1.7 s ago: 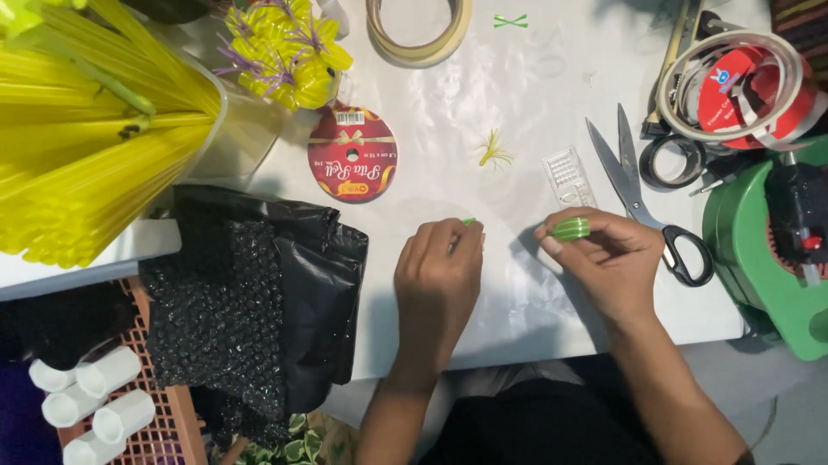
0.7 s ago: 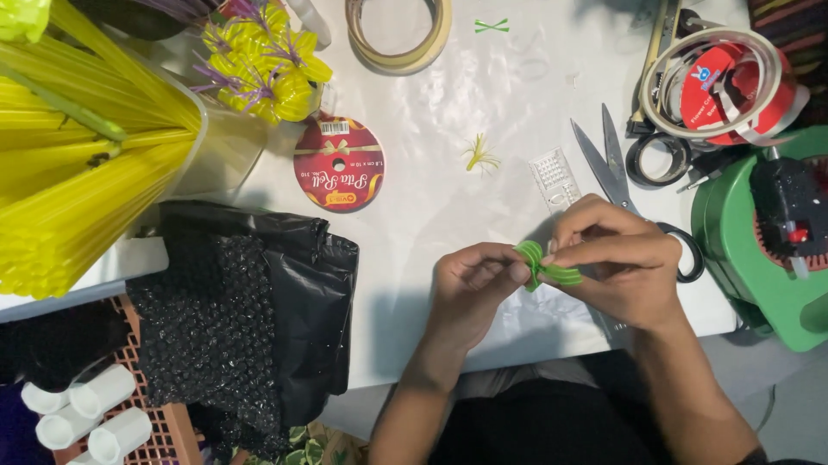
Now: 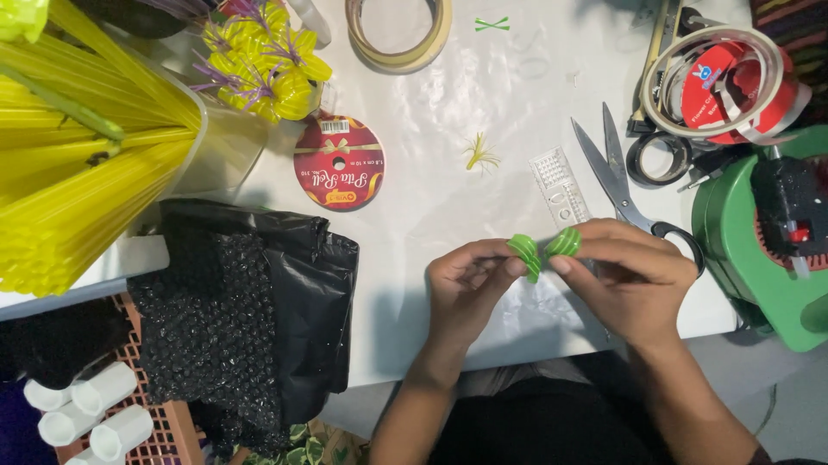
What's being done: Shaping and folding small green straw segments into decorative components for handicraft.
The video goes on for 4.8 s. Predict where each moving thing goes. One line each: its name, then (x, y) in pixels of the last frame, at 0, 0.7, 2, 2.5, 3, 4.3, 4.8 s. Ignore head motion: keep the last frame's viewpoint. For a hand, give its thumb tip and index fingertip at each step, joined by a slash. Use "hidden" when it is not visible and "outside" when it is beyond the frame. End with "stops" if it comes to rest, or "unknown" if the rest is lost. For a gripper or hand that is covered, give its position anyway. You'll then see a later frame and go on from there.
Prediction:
green striped folded straw piece: (564, 243) (564, 245) (562, 255) (559, 264) (555, 271) (554, 278) (556, 279)
right hand: (549, 263)/(561, 255) (549, 261)/(564, 249) (538, 262)/(564, 258) (532, 272)/(554, 235) (530, 292)/(539, 258) (545, 268)/(543, 262) (547, 269)/(540, 265)

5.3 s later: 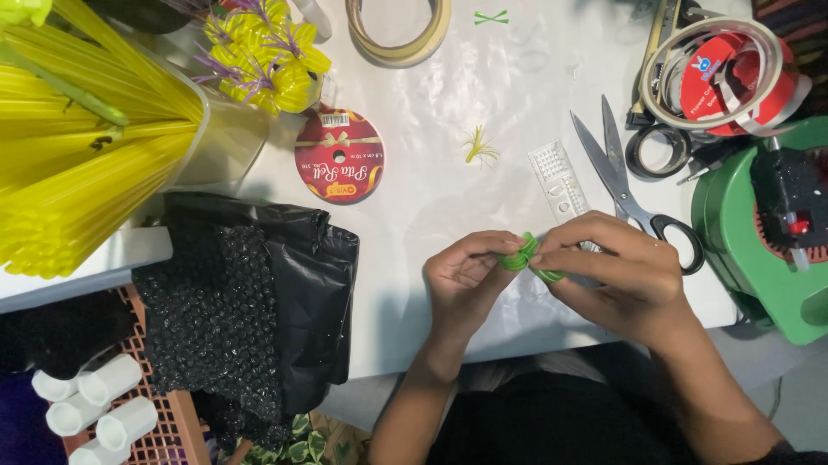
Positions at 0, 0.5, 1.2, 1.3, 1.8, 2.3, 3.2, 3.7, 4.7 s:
green striped folded straw piece: (549, 274) (548, 284) (556, 266) (556, 270) (556, 270) (568, 269) (559, 239) (556, 235) (541, 235)
left hand: (519, 260)/(516, 250) (519, 262)/(514, 253) (520, 266)/(515, 257) (518, 264)/(516, 256) (519, 265)/(517, 259) (524, 263)/(523, 257) (534, 263)/(519, 230) (533, 262)/(518, 227) (527, 253)/(508, 218)
right hand: (542, 262)/(536, 261) (545, 271)/(535, 266) (535, 276)/(554, 256) (537, 281)/(550, 263) (548, 272)/(550, 259) (553, 275)/(551, 256) (550, 253)/(550, 223) (546, 250)/(546, 219) (539, 234)/(534, 221)

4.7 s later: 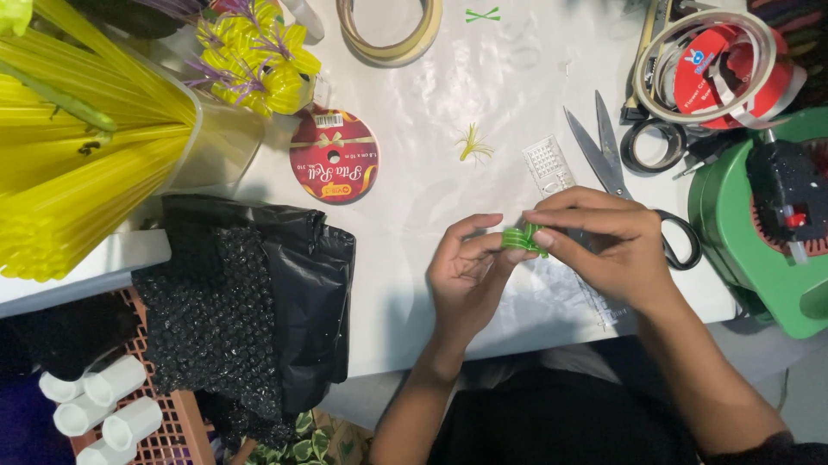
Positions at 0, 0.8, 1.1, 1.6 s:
left hand: (520, 252)/(501, 216) (522, 250)/(499, 215) (520, 250)/(497, 218) (523, 254)/(512, 229)

